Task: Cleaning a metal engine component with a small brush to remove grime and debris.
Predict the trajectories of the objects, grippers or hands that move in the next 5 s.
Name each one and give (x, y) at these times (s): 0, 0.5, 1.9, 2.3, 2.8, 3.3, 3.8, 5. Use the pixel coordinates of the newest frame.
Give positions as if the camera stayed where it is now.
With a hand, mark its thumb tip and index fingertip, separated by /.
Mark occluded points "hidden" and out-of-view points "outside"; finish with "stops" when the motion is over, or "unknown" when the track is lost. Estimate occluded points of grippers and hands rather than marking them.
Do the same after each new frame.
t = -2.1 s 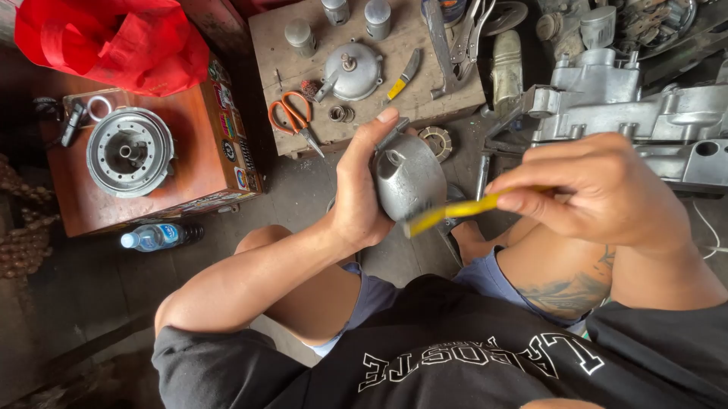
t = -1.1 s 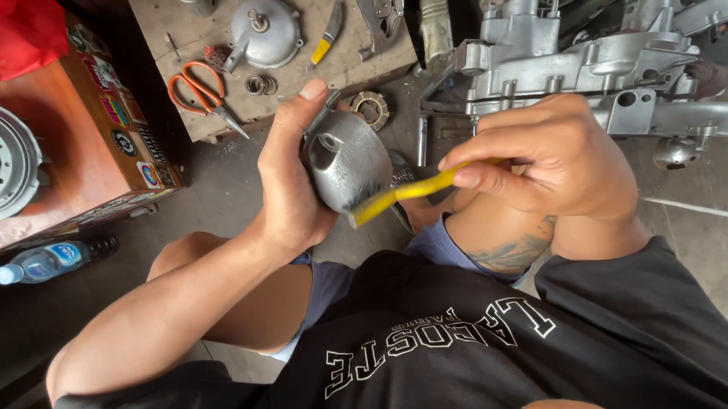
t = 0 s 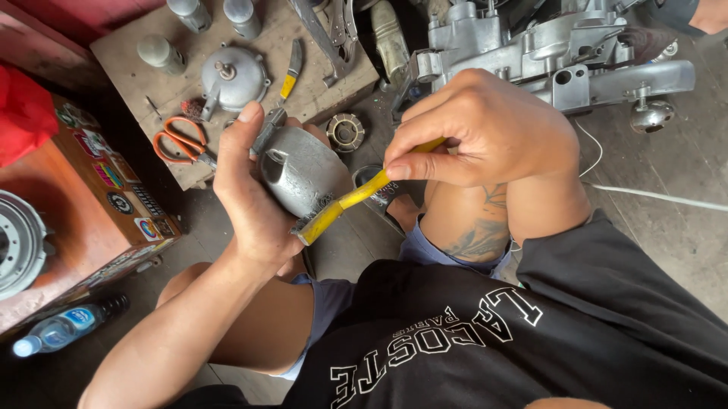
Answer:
silver metal engine component: (303, 170) (287, 189) (304, 187) (298, 185) (293, 191) (297, 187) (303, 182) (304, 191)
small yellow brush: (364, 191) (355, 191) (342, 198) (361, 191) (376, 195) (377, 204) (382, 191) (376, 204)
left hand: (254, 107)/(303, 161) (235, 127)/(275, 179) (258, 133)/(295, 155) (246, 126)/(285, 144) (244, 130)/(284, 148) (246, 124)/(292, 147) (254, 122)/(299, 145) (255, 132)/(296, 152)
right hand: (387, 178)/(387, 170) (384, 170)/(381, 160) (370, 180)/(370, 169) (385, 176)/(385, 169) (405, 179)/(400, 171) (407, 188)/(407, 180) (412, 175)/(408, 164) (404, 194)/(396, 183)

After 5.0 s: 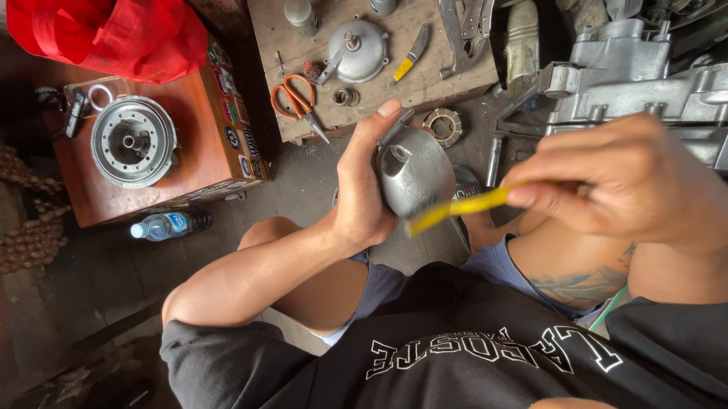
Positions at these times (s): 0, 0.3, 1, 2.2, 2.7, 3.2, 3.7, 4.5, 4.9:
silver metal engine component: (414, 170) (405, 156) (413, 108) (411, 117) (425, 134) (432, 133) (429, 130) (418, 102) (418, 93)
small yellow brush: (478, 203) (476, 194) (500, 139) (567, 103) (525, 140) (560, 107) (565, 95) (524, 131) (521, 133)
left hand: (391, 103)/(419, 132) (373, 92)/(410, 116) (395, 90)/(438, 94) (458, 148)/(426, 104) (442, 183)/(406, 134) (447, 175)/(423, 134) (448, 170)/(434, 116) (456, 140)/(393, 100) (453, 136)/(392, 85)
right hand: (511, 202)/(505, 189) (510, 190)/(506, 176) (526, 132)/(523, 144) (599, 111)/(592, 99) (553, 130)/(557, 121) (593, 114)/(589, 105) (600, 111)/(596, 108) (562, 124)/(553, 127) (557, 131)/(543, 139)

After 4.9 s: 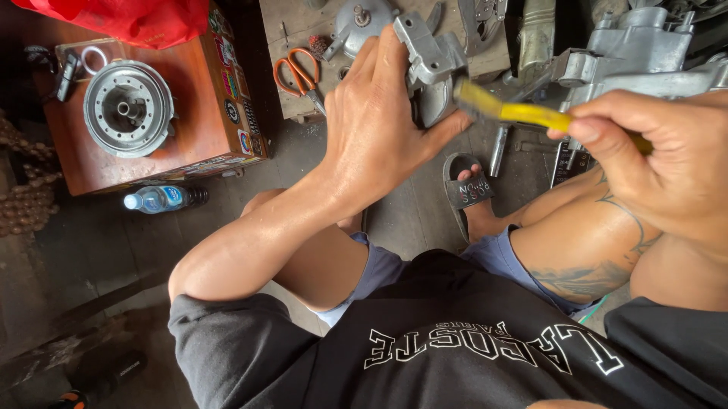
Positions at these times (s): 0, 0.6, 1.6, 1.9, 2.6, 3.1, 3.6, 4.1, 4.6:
silver metal engine component: (435, 66) (448, 60) (450, 66) (443, 50) (460, 72) (474, 92) (476, 101) (472, 107) (468, 107)
small yellow brush: (539, 116) (570, 85) (567, 101) (600, 84) (603, 91) (568, 110) (558, 136) (566, 117) (551, 124)
left hand: (467, 116)/(408, 55) (482, 94)/(439, 31) (487, 99)/(443, 30) (485, 86)/(434, 29) (489, 99)/(459, 39) (484, 123)/(477, 53) (468, 136)/(476, 70) (463, 146)/(476, 73) (459, 150)/(473, 78)
right hand: (579, 114)/(561, 124) (611, 107)/(591, 85) (613, 118)/(590, 98) (656, 103)/(628, 79) (660, 109)/(631, 88) (614, 127)/(587, 103) (613, 137)/(584, 111) (619, 121)/(590, 100) (604, 130)/(576, 109)

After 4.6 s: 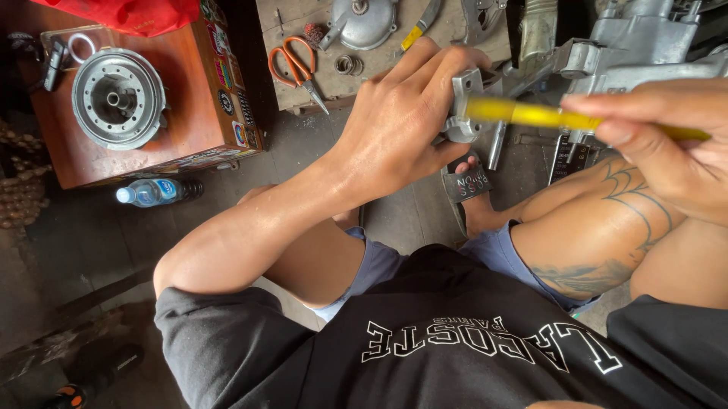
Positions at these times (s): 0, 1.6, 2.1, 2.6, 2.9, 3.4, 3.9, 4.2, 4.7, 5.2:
silver metal engine component: (466, 100) hidden (483, 109) (477, 120) (451, 123) (441, 141) (441, 139) (448, 136) (448, 140) (448, 143)
small yellow brush: (552, 117) hidden hidden (532, 146) (496, 129) (507, 120) (498, 153) (508, 140) (509, 144) (508, 157)

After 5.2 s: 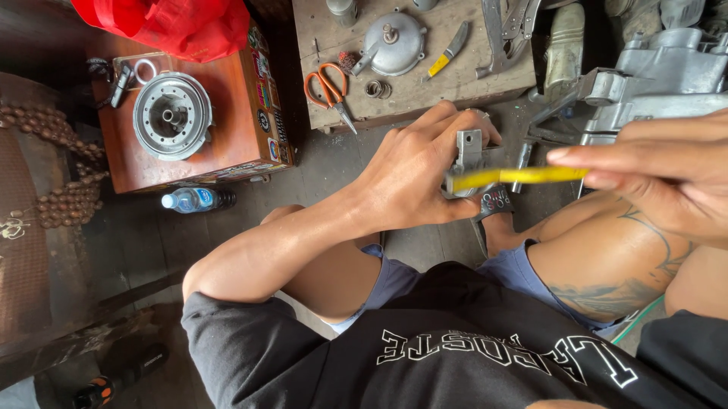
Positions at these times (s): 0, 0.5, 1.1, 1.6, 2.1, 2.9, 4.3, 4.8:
small yellow brush: (527, 175) (530, 172) (535, 177) (541, 140) (549, 123) (552, 132) (546, 148) (538, 153)
left hand: (475, 203)/(488, 141) (479, 205)/(490, 143) (478, 200)/(491, 139) (478, 200)/(486, 123) (481, 197)/(493, 133) (484, 193)/(483, 116) (482, 200)/(494, 129) (482, 202)/(494, 135)
right hand: (595, 178)/(554, 151) (598, 178)/(557, 150) (603, 176)/(560, 155) (605, 147)/(570, 117) (613, 137)/(580, 105) (617, 142)/(582, 111) (609, 155)/(577, 125) (604, 163)/(569, 133)

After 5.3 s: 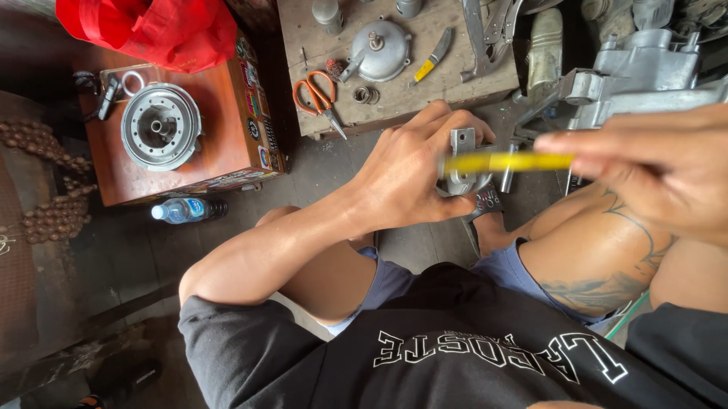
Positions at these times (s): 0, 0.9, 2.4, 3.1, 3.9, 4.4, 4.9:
silver metal engine component: (464, 159) (457, 164) (463, 152) (457, 152) (474, 149) stops
small yellow brush: (518, 161) (532, 134) (541, 119) (525, 125) (557, 107) (561, 108) (546, 130)
left hand: (468, 201)/(482, 139) (465, 198)/(470, 124) (486, 178)/(494, 111) (469, 185)/(481, 112) (478, 187)/(494, 125) (483, 189)/(483, 103) (478, 189)/(489, 118)
right hand: (582, 166)/(544, 140) (591, 139)/(573, 115) (598, 126)/(584, 100) (578, 133)/(562, 110) (599, 99)/(577, 89) (601, 100)/(586, 89) (584, 125)/(568, 107)

